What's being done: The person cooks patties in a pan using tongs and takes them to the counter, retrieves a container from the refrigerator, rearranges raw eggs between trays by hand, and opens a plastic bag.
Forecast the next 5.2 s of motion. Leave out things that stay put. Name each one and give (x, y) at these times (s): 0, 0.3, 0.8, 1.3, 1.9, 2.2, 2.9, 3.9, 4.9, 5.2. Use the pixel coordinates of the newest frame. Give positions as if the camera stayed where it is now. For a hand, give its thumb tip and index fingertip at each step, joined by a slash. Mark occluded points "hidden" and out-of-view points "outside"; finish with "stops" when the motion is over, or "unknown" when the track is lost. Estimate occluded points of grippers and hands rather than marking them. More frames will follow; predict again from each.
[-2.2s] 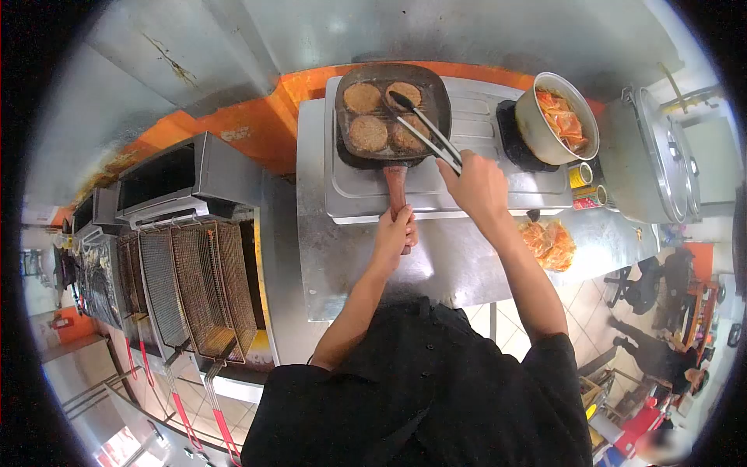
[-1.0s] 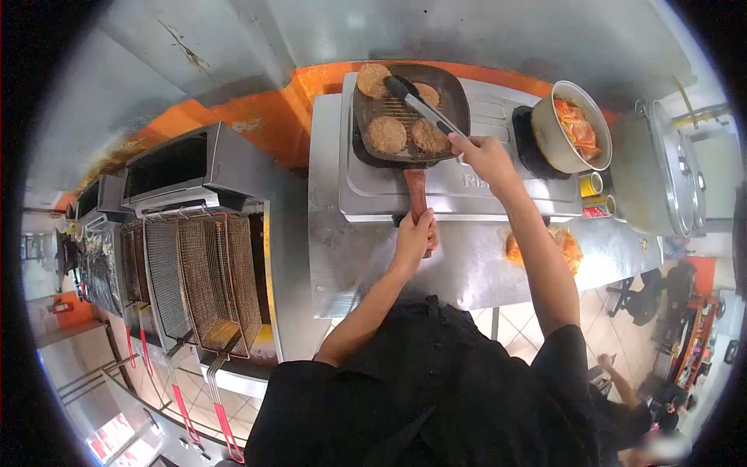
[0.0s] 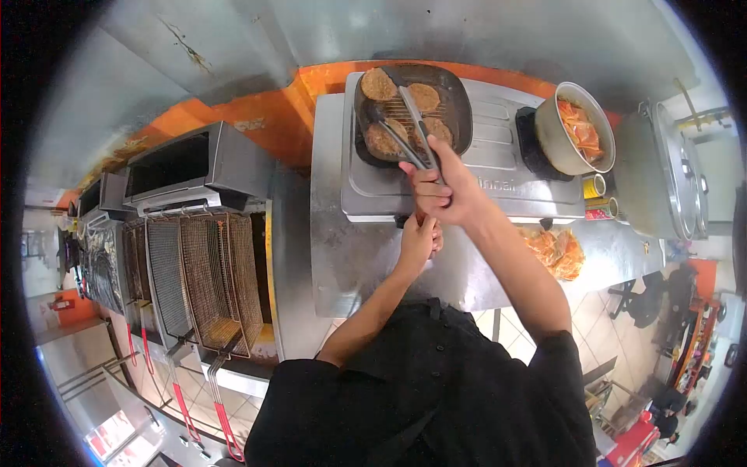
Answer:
metal tongs with black tips: (411, 140) (393, 127) (442, 137) (442, 128) (469, 146) (473, 143) (459, 133) (485, 146) (435, 138) (452, 141)
round brown patty: (378, 84) (385, 82) (401, 82) (391, 93) stops
round brown patty: (434, 133) (434, 133) (434, 133) (434, 133) (434, 133) (434, 133) (434, 133) (415, 141) (389, 126) (387, 125)
left hand: (437, 214)/(435, 226) (437, 220)/(436, 225) (436, 211)/(434, 224) (425, 206)/(423, 219) (427, 200)/(426, 214) (432, 212)/(431, 225) (433, 212)/(433, 224) (408, 207)/(404, 220) (411, 210)/(409, 222) (414, 209)/(412, 223)
right hand: (429, 139)/(407, 169) (405, 144)/(386, 166) (454, 170)/(472, 182) (454, 156)/(472, 158) (483, 184)/(506, 197) (482, 175)/(499, 190) (473, 160)/(487, 181) (530, 147)/(534, 172) (482, 164)/(490, 190) (500, 164)/(511, 190)

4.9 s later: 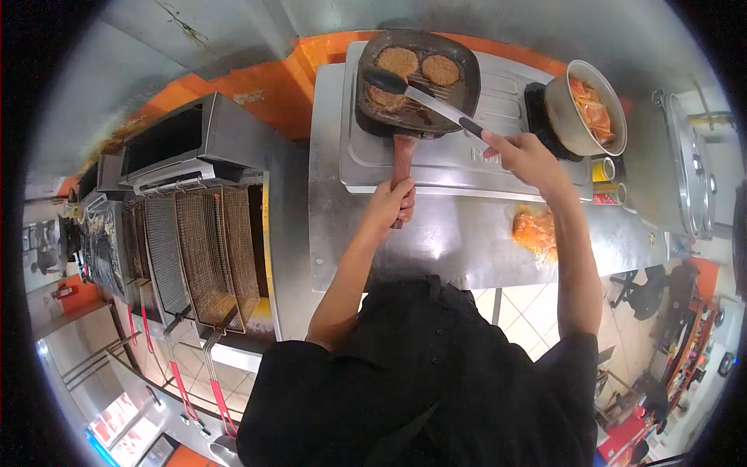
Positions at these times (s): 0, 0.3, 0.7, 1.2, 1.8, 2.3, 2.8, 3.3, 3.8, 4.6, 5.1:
metal tongs with black tips: (438, 106) (455, 110) (449, 104) (455, 106) (451, 109) (445, 106) (450, 108) (450, 103) (453, 108) (437, 121) (384, 127)
round brown patty: (388, 92) (384, 91) (376, 83) (376, 88) (372, 87) (368, 80) stops
left hand: (411, 181)/(409, 194) (414, 181)/(413, 195) (420, 181)/(417, 194) (420, 181)/(418, 195) (420, 181)/(417, 194) (420, 181)/(418, 194) (420, 182)/(418, 194) (421, 182)/(419, 194) (422, 181)/(418, 195) (421, 181)/(421, 194) (425, 186)/(429, 195)
right hand: (486, 135)/(494, 164) (506, 136)/(517, 164) (492, 121)/(496, 150) (496, 118)/(490, 150) (492, 125)/(494, 155) (482, 126)/(474, 152) (493, 131)/(490, 158) (495, 128)/(487, 154) (498, 124)/(498, 158) (474, 131)/(452, 173) (402, 142)/(369, 170)

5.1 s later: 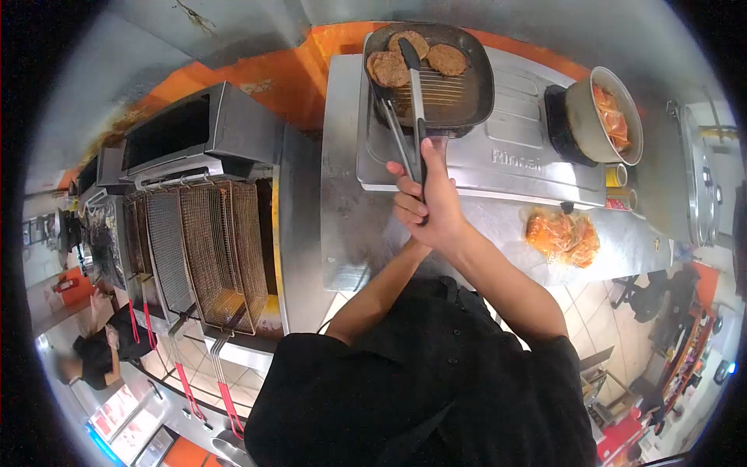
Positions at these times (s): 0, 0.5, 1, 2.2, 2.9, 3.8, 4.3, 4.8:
metal tongs with black tips: (411, 126) (398, 111) (451, 114) (484, 134) (482, 134) (483, 129) (584, 338) (593, 387)
round brown patty: (376, 65) (384, 71) (437, 63) (480, 90) (481, 88) hidden hidden (613, 395)
round brown patty: (391, 69) (400, 69) (436, 60) (470, 81) (470, 77) hidden hidden (611, 389)
right hand: (429, 144)/(394, 171) (406, 152)/(393, 180) (472, 158)/(480, 185) (497, 179)/(497, 201) (493, 174)/(496, 193) (488, 172)/(467, 173) (581, 338)/(557, 337) (583, 396)/(571, 391)

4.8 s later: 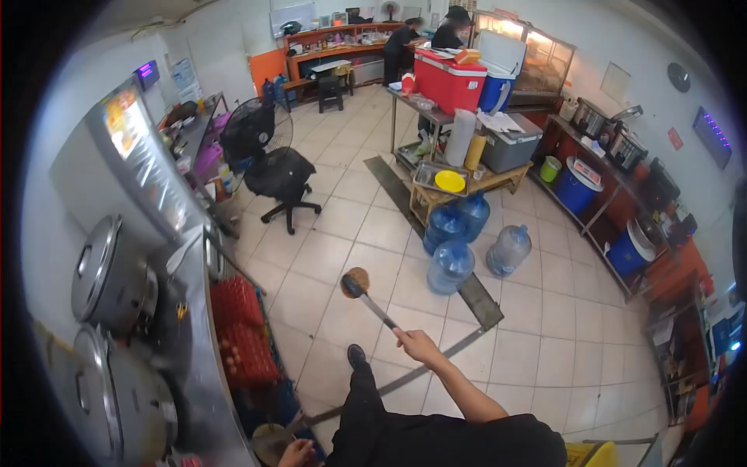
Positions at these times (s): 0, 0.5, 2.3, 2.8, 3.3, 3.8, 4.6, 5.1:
metal tongs with black tips: (376, 308) (390, 194) (437, 51) (484, 77) (471, 65) (406, 76) (330, 106) (314, 127)
round brown patty: (355, 284) (383, 178) (440, 47) (484, 76) (474, 62) hidden hidden hidden
round brown patty: (355, 281) (383, 177) (441, 46) (485, 75) (474, 62) hidden hidden hidden
left hand: (309, 446)/(307, 440) (336, 149)/(340, 152) (340, 93)/(341, 94) (376, 72)/(375, 75) (384, 69)/(384, 72) (394, 81)/(393, 83) (351, 61)/(346, 66) (342, 58)/(327, 59)
right hand: (394, 331)/(401, 348) (398, 207)/(400, 226) (435, 53)/(431, 56) (483, 78)/(478, 80) (474, 63)/(469, 66) (404, 77)/(399, 76) (324, 104)/(335, 105) (309, 123)/(320, 121)

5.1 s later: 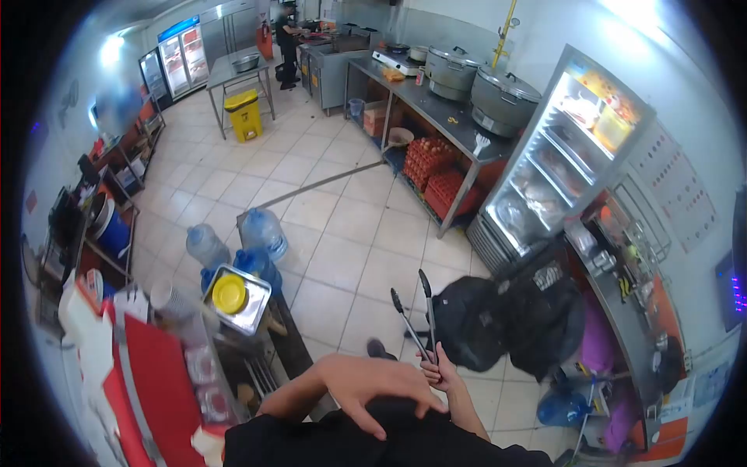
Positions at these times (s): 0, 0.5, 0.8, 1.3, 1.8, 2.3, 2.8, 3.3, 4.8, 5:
metal tongs with black tips: (421, 322) (377, 144) (366, 116) (389, 77) (402, 47) (408, 55) (406, 53) (396, 52) (405, 53) (406, 53)
left hand: (378, 432)/(438, 404) (286, 263)/(288, 272) (279, 224)/(280, 229) (334, 88)/(335, 91) (365, 52)/(366, 56) (379, 55)/(381, 57) stops
right hand: (439, 343)/(418, 355) (384, 150)/(379, 158) (370, 115)/(365, 121) (386, 77)/(382, 81) (396, 44)/(401, 51) (402, 50)/(406, 54) (403, 48)/(402, 52) (391, 47)/(395, 48) (400, 48)/(397, 52) (400, 48)/(398, 52)

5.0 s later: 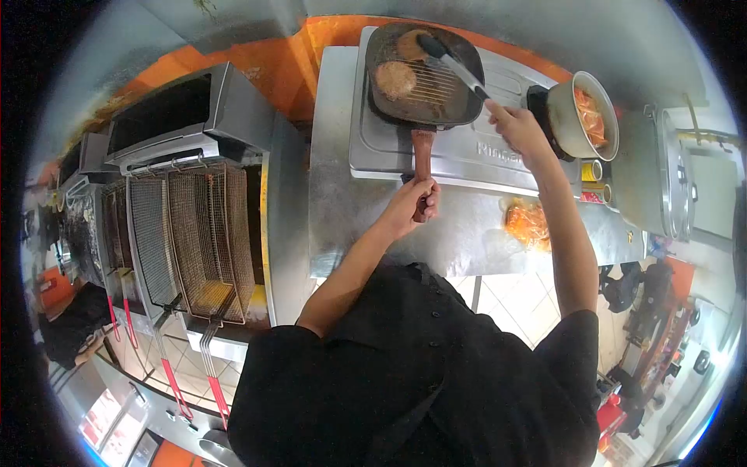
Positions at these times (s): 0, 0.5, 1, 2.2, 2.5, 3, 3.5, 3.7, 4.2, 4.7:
square black grill pan with wooden handle: (424, 78) (424, 79) (427, 78) (433, 86) (434, 82) (437, 91) (435, 88) (434, 99) (434, 96) (434, 82)
metal tongs with black tips: (459, 69) (470, 103) (491, 115) (518, 125) (500, 127) (509, 132) stops
round brown patty: (413, 46) (438, 64) (433, 71) stops
left hand: (430, 180)/(434, 190) (428, 173)/(436, 186) (431, 173)/(435, 187) (426, 179)/(428, 195) (421, 172)/(427, 187) (420, 166)/(424, 176) (418, 162)/(415, 173) (420, 176)/(421, 190) (421, 172)/(420, 186) (405, 156)/(410, 170)
right hand: (489, 103)/(494, 127) (490, 141)/(512, 142) (511, 155)/(533, 170) (520, 161)/(526, 181) (498, 149)/(513, 164) (510, 189)/(525, 181) (451, 334)/(456, 328) (444, 347)/(447, 342) (458, 339)/(459, 334) (456, 323)/(458, 318)

